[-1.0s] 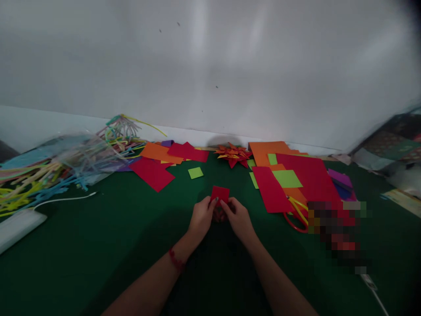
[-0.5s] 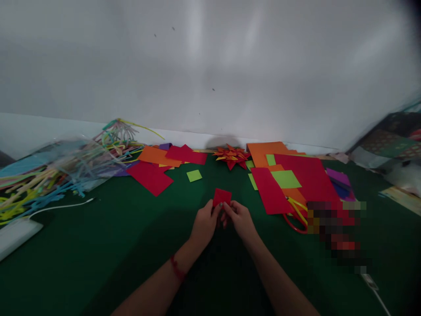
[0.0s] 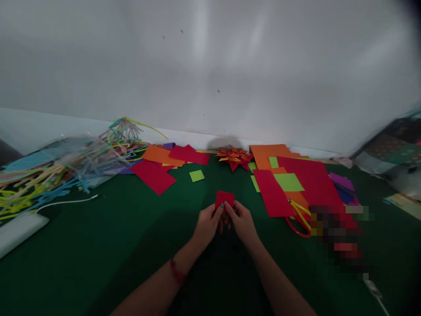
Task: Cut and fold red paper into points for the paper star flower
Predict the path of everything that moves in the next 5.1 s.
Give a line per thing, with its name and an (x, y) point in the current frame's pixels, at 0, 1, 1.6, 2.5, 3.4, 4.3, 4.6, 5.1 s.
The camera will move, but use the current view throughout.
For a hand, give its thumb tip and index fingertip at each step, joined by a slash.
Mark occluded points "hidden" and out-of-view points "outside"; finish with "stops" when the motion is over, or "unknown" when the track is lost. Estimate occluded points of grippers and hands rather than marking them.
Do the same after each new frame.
small red paper square: (225, 200) (225, 201) (227, 204) (227, 203) (224, 200) (228, 209) (229, 210) (228, 207)
right hand: (227, 204)/(228, 212) (226, 207)/(225, 210) (228, 206)/(229, 210) (228, 205)/(230, 209) (227, 205)/(224, 205) (228, 203)/(229, 210) stops

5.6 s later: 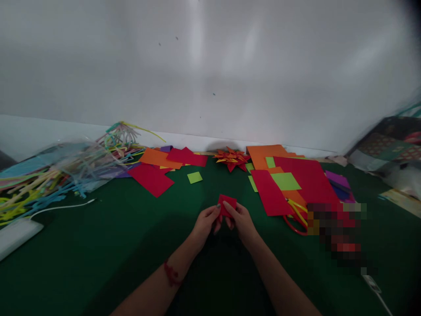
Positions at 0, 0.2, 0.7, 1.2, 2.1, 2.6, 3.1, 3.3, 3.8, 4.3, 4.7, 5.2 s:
small red paper square: (227, 205) (227, 211) (226, 215) (226, 210) (222, 203) (220, 204) (221, 202) (221, 201) (222, 202) stops
left hand: (221, 205)/(221, 218) (221, 206)/(220, 220) (221, 204)/(225, 216) (222, 204)/(225, 215) (219, 202)/(222, 218) (215, 200)/(220, 223) (218, 202)/(220, 217) (218, 201)/(221, 217) (218, 202)/(221, 214) (218, 207)/(212, 192) (216, 209)/(212, 188) (217, 210)/(213, 191)

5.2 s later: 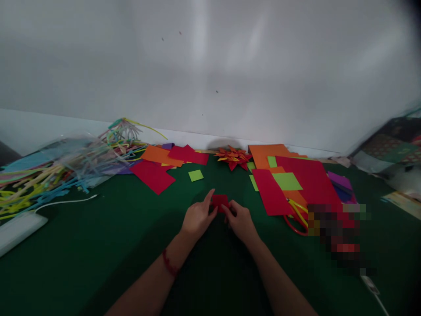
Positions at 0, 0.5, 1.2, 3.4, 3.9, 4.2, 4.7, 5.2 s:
small red paper square: (220, 203) (217, 207) (220, 211) (246, 180) stops
large red paper sheet: (310, 184) (310, 184) (310, 184) hidden (310, 175) (322, 158) (246, 174) (229, 233)
small lime green paper square: (196, 176) (196, 176) (196, 176) (207, 180) stops
left hand: (217, 208)/(214, 189) (214, 199)/(213, 205) (215, 202)/(215, 192) (210, 189)/(209, 181) (210, 190)/(209, 181) (210, 191)/(209, 181) (205, 199)/(196, 177) (195, 239)/(206, 232)

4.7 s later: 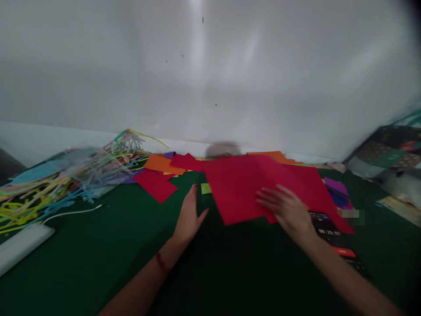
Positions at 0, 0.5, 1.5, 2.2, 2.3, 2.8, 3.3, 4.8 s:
large red paper sheet: (245, 188) (231, 241) (234, 222) (232, 217) stops
left hand: (207, 208)/(199, 187) (198, 247)/(209, 240) (229, 257)/(231, 230) (225, 247)/(227, 225) (223, 239)/(227, 223) stops
right hand: (270, 210)/(257, 202) (253, 263)/(242, 256) (245, 226)/(250, 235) (243, 223)/(249, 234) (244, 223)/(249, 233) (234, 203)/(236, 205) stops

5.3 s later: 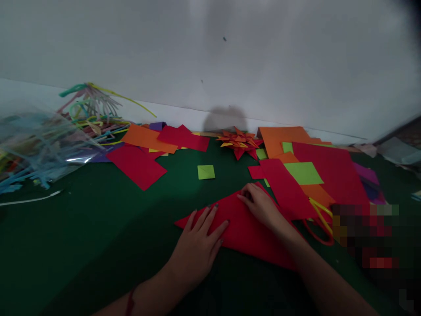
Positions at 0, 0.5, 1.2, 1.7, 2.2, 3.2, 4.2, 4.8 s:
large red paper sheet: (245, 226) (244, 225) (244, 226) (245, 225) (244, 229) (241, 227) (244, 225) (238, 221)
left hand: (220, 238)/(230, 221) (219, 238)/(230, 220) (219, 238)/(231, 220) (220, 240)/(225, 216) (205, 258)/(205, 224) (199, 262)/(197, 225) (231, 232)/(232, 204) (232, 233)/(232, 205)
right hand: (241, 195)/(244, 198) (241, 195)/(244, 198) (241, 195)/(244, 198) (241, 195)/(245, 199) (240, 195)/(244, 199) (240, 194)/(244, 198) (240, 194)/(243, 197) (240, 209)/(234, 196)

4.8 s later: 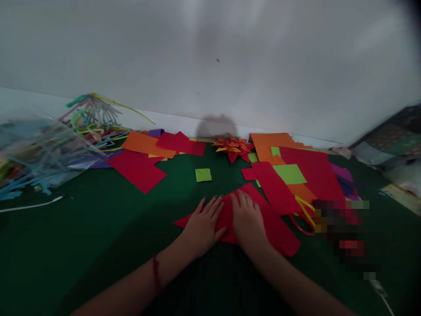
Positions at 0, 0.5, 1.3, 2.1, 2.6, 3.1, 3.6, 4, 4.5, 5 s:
large red paper sheet: (234, 218) (242, 223) (253, 227) (246, 225) (246, 226) (230, 222) (226, 236) (223, 233) stops
right hand: (235, 207)/(229, 196) (264, 235)/(253, 213) (226, 205)/(226, 192) (276, 207)/(262, 201) (273, 210)/(260, 206) (252, 242)/(238, 233) (252, 246)/(238, 236) (257, 237)/(246, 228) (261, 227)/(250, 220) (269, 229)/(256, 223)

